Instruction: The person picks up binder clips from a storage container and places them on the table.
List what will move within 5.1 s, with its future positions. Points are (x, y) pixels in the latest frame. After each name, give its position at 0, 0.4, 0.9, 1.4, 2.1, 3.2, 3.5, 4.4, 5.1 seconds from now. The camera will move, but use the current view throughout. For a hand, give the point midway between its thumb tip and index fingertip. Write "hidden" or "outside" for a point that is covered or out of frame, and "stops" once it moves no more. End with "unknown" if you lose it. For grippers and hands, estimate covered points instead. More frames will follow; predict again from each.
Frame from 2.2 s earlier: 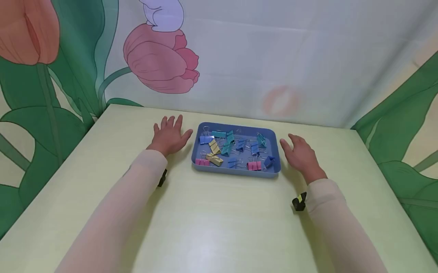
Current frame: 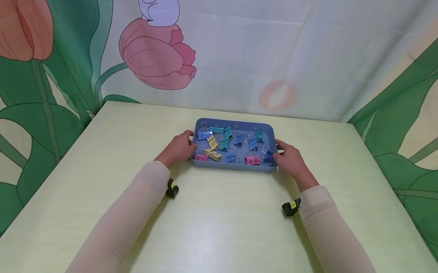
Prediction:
right hand: (264, 145) (263, 148) (264, 150) (265, 151) (265, 150) (256, 153) (256, 157) (256, 160) (256, 155)

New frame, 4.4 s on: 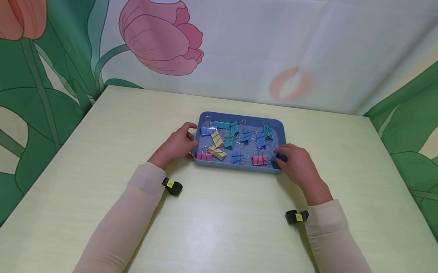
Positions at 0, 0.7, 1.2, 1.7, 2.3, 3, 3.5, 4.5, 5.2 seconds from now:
blue binder clip: (281, 157) (272, 152) (286, 138) (296, 138) (298, 142) (294, 148) stops
right hand: (264, 154) (265, 149) (276, 136) (287, 133) (287, 137) (283, 142) (283, 142) (283, 139) (282, 133)

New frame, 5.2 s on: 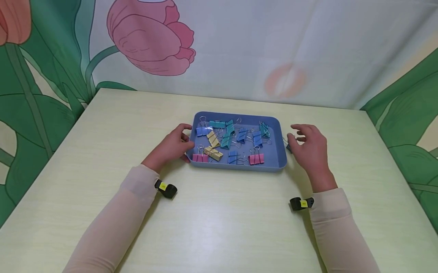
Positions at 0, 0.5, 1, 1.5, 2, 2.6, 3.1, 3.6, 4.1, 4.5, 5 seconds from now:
pink binder clip: (256, 159) (256, 159) (256, 159) (256, 159) (256, 159) (256, 159) (256, 161) (256, 162) (259, 161) (265, 152) (277, 141)
right hand: (278, 131) (273, 131) (265, 134) (259, 138) (252, 141) (246, 147) (245, 149) (246, 152) (252, 150) (259, 142) (273, 132)

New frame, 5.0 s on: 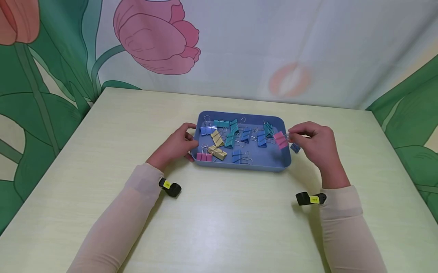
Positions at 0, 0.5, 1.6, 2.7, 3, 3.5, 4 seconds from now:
pink binder clip: (281, 140) (298, 132) (306, 141) (304, 145) stops
right hand: (277, 132) (293, 127) (300, 134) stops

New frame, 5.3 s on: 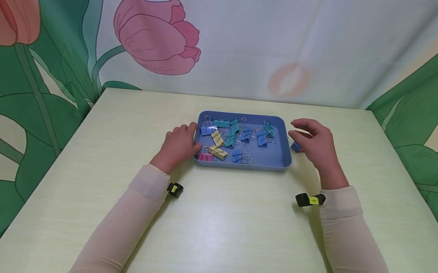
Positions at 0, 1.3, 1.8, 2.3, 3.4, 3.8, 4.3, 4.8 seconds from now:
blue binder clip: (237, 155) (237, 155) (237, 155) (237, 155) (238, 156) (244, 154) (268, 136) (292, 137)
right hand: (278, 127) (247, 142) (240, 147) (236, 151) (237, 153) (244, 148) (267, 134) (289, 131)

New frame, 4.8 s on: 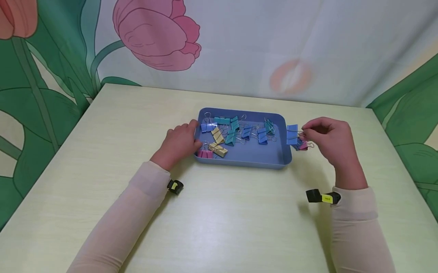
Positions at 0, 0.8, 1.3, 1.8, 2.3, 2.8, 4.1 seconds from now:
blue binder clip: (292, 135) (300, 149) (296, 154) stops
right hand: (289, 129) (294, 140) (289, 145) (289, 146) (288, 146) (291, 144) (282, 124)

